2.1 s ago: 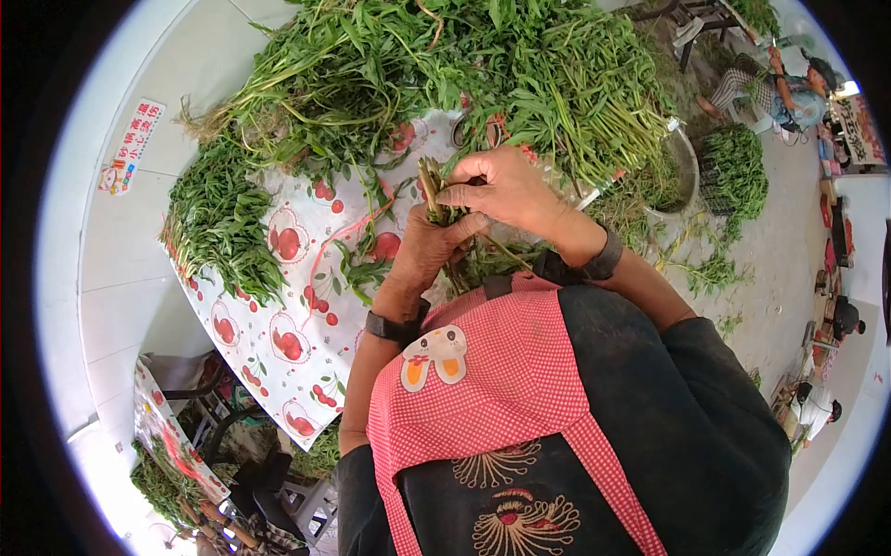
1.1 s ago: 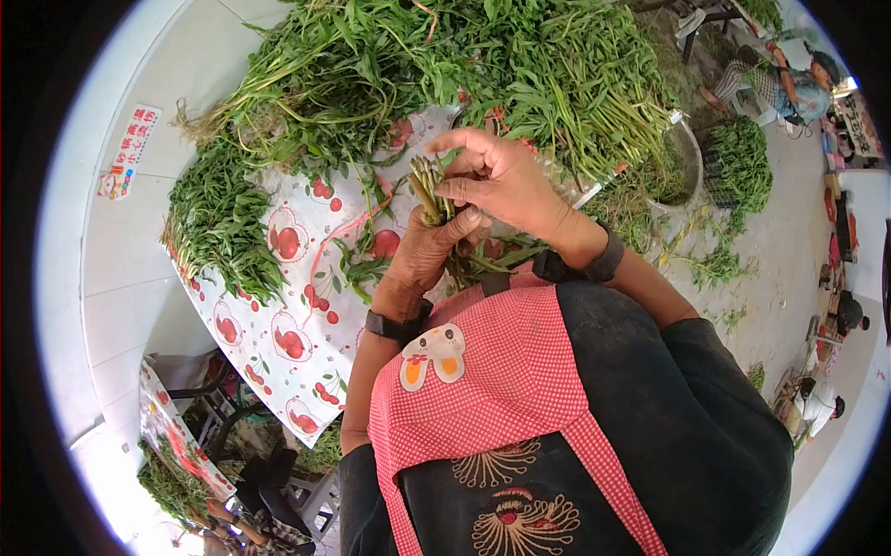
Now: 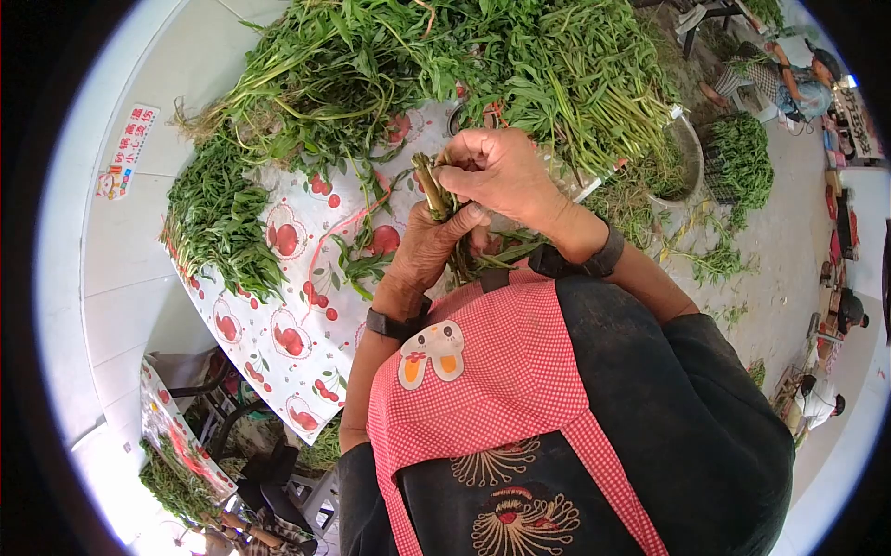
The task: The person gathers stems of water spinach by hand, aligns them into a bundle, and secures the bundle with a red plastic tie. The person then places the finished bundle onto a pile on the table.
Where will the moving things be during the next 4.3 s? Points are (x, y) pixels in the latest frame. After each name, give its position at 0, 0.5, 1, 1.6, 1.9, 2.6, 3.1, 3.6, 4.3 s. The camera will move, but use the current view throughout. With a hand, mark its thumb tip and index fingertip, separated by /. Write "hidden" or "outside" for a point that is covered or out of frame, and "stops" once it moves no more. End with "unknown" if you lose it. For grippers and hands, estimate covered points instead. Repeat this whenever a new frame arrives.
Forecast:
bundle of water spinach stems: (454, 231) (457, 231) (456, 233) (397, 204) (412, 221) (324, 256) (365, 246) (381, 256) (410, 259)
left hand: (480, 207)/(482, 217) (482, 208)/(485, 222) (472, 192)/(471, 199) (305, 134)/(320, 172) (319, 158)/(335, 183) (293, 199)/(303, 231) (410, 224)/(404, 248) (428, 233)/(419, 257) (448, 238)/(432, 255)
right hand: (442, 174)/(444, 168) (429, 181)/(423, 167) (425, 156)/(413, 116) (405, 149)/(385, 169) (407, 202)/(416, 238) (587, 157)/(582, 162) (537, 161)/(536, 175) (581, 144)/(592, 148) (588, 132)/(592, 121)

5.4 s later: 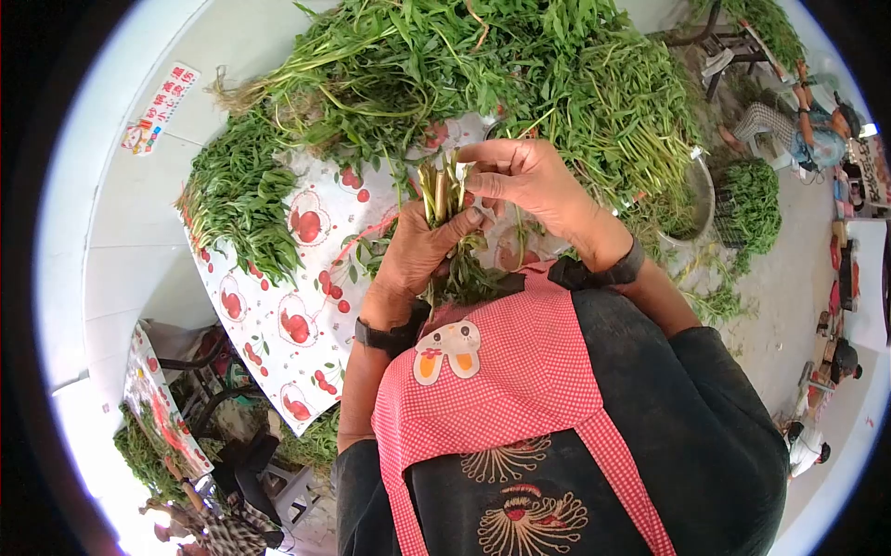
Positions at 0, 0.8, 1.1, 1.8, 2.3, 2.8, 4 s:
bundle of water spinach stems: (448, 239) (454, 241) (454, 242) (398, 238) (370, 248) (395, 250) (451, 270)
single water spinach stem: hidden hidden hidden (484, 152) (559, 118) (563, 105) (563, 105)
left hand: (477, 216)/(479, 210) (488, 217)/(484, 205) (474, 198)/(476, 199) (358, 182)/(376, 193) (323, 191)/(344, 204) (403, 201)/(410, 212) (494, 243)/(488, 247)
right hand: (468, 186)/(456, 173) (454, 197)/(462, 182) (449, 182)/(446, 165) (532, 129)/(529, 126) (554, 147)/(554, 125) (452, 188)/(435, 154) (503, 178)/(428, 113)

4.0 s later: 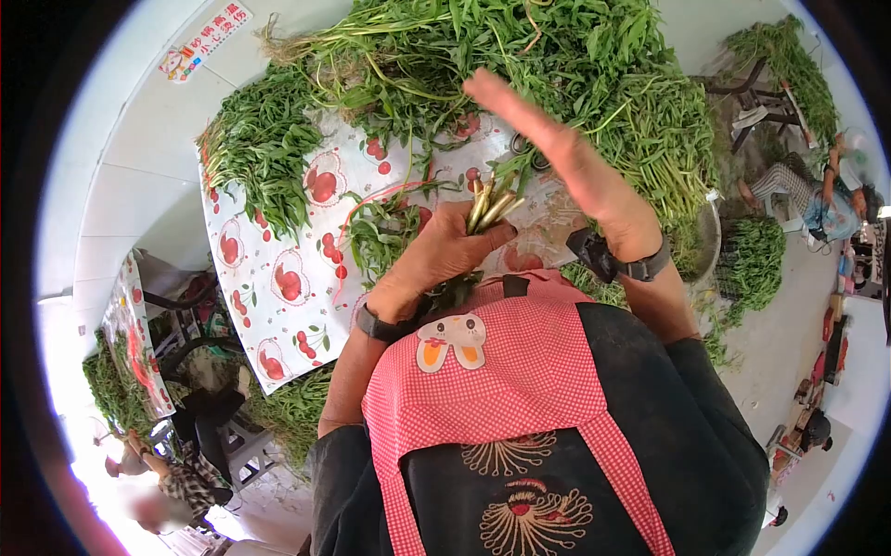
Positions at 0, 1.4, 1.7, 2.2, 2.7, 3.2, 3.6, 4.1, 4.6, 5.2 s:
bundle of water spinach stems: (462, 250) (406, 284) (288, 319) (355, 263) (399, 250) (416, 256) (419, 249) (428, 245) (428, 241) (434, 259)
red plastic tie: (365, 202) (357, 210) (388, 198) (418, 185) (443, 217) (448, 227) (439, 216) (451, 210) (445, 209) (442, 213)
left hand: (509, 233)/(501, 237) (441, 267)/(435, 282) (310, 286)/(314, 304) (384, 225)/(384, 217) (442, 230)/(432, 235) (461, 239)/(443, 247) (455, 230)/(447, 231) (449, 222)/(458, 228) (453, 220)/(452, 226) (463, 242)/(452, 240)
right hand: (541, 163)/(477, 94) (402, 196)/(400, 186) (446, 182)/(452, 177) (471, 193)/(470, 192) (469, 212)/(470, 206) (449, 206)/(452, 210) (461, 221)/(465, 220) (477, 214)/(478, 212) (477, 219)/(480, 217) (474, 226)/(478, 219)

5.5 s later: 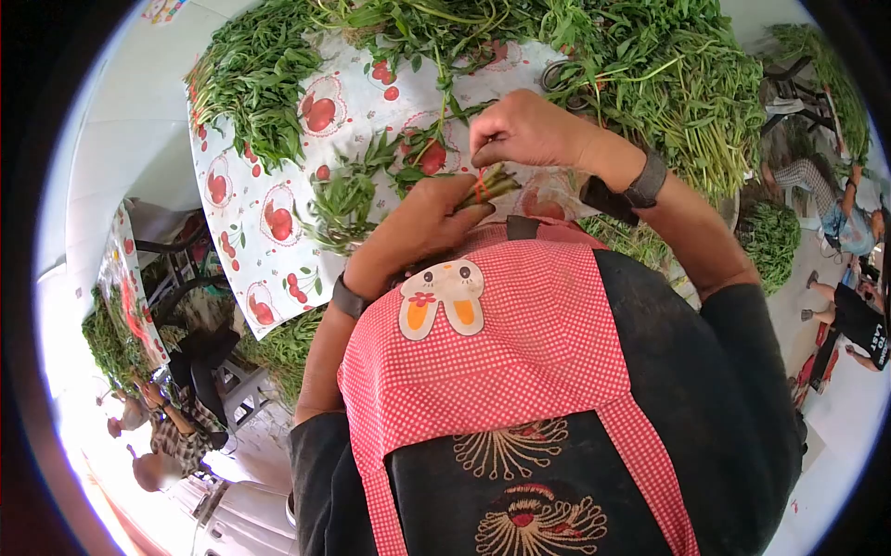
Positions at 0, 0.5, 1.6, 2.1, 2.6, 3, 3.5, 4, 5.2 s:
bundle of water spinach stems: (452, 211) (436, 186) (408, 195) (433, 195) (447, 188) (448, 187) (452, 184) (448, 185) (465, 220)
red plastic tie: (482, 178) (455, 157) (432, 156) (460, 153) (471, 143) (468, 143) (472, 140) (468, 149) (518, 173)
left hand: (485, 208)/(481, 196) (465, 166)/(463, 147) (422, 152)/(432, 153) (458, 158)/(459, 169) (479, 163)/(477, 170) (478, 162)/(477, 160) (473, 157)/(473, 163) (461, 152)/(468, 165) (513, 201)/(512, 221)
right hand: (478, 163)/(486, 153) (469, 150)/(477, 161) (476, 176)/(475, 171) (525, 120)/(533, 173) (476, 152)/(479, 119) (473, 150)/(473, 122) (476, 140)/(472, 132) (483, 161)/(485, 149) (483, 122)/(467, 128)

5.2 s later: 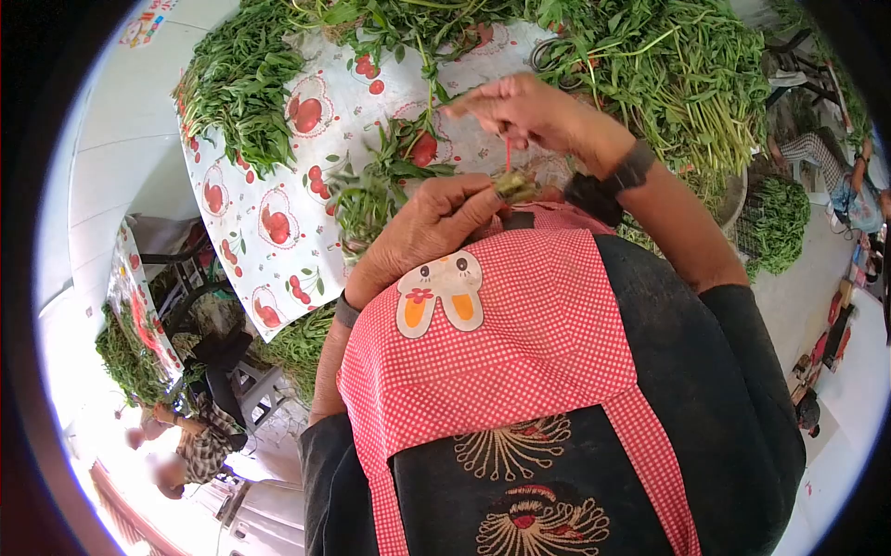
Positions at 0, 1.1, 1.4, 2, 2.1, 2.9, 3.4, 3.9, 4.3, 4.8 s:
bundle of water spinach stems: (452, 215) (409, 203) (433, 209) (389, 194) (389, 194) (364, 183) (323, 38) (419, 107) (421, 116) (375, 138)
red plastic tie: (508, 160) (436, 150) (457, 154) (401, 140) (403, 140) (385, 137) (400, 23) (469, 125) (468, 151) (422, 170)
left hand: (500, 193)/(503, 212) (418, 149)/(439, 162) (473, 180)/(482, 197) (392, 136)/(421, 131) (389, 134)/(421, 127) (369, 119)/(400, 128) (387, 77)/(406, 34) (451, 178)/(470, 147) (451, 184)/(470, 158) (400, 205)/(411, 179)
right hand: (466, 110)/(452, 117) (448, 98)/(427, 98) (401, 121)/(373, 114) (416, 134)/(391, 106) (422, 131)/(403, 107) (420, 126)/(406, 123) (417, 25)/(406, 24) (501, 111)/(489, 110) (468, 143)/(465, 142) (445, 150)/(440, 155)

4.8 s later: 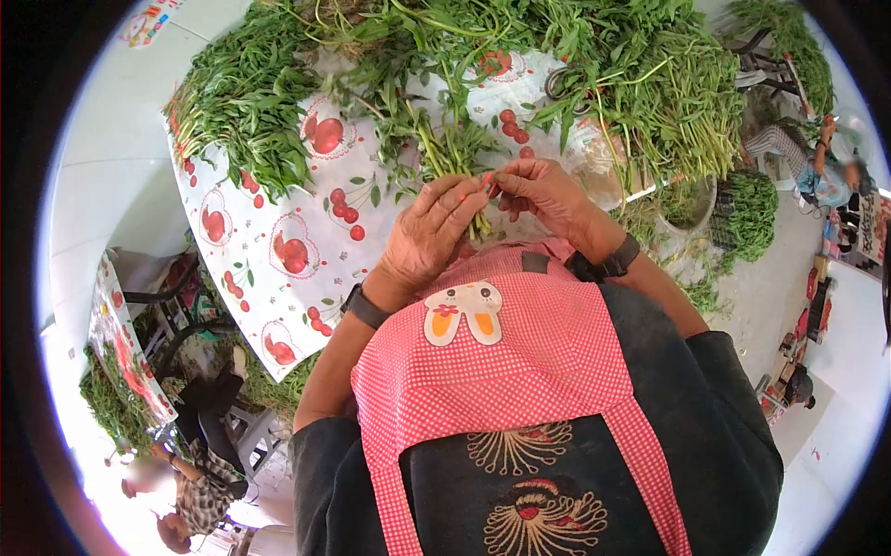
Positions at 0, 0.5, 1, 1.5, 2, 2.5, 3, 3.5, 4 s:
bundle of water spinach stems: (437, 156) (429, 161) (433, 126) (442, 132) (446, 144) (446, 155) (447, 154) (454, 150) (463, 138)
red plastic tie: (480, 189) (489, 202) (514, 159) (515, 167) (509, 189) (493, 206) (490, 197) (493, 188) (514, 80)
left hand: (459, 223)/(480, 196) (450, 235)/(470, 204) (482, 201)/(494, 162) (484, 197)/(501, 167) (480, 213)/(502, 188) (476, 229)/(499, 209) (478, 228)/(502, 208) (475, 217)/(500, 193) (501, 68)/(505, 76)
right hand: (500, 170)/(491, 175) (441, 65)/(448, 71) outside (474, 31)/(470, 22) (532, 152)/(518, 137) (499, 207)/(495, 207) (497, 197)/(494, 204) (500, 179)/(493, 185) (589, 79)/(563, 60)

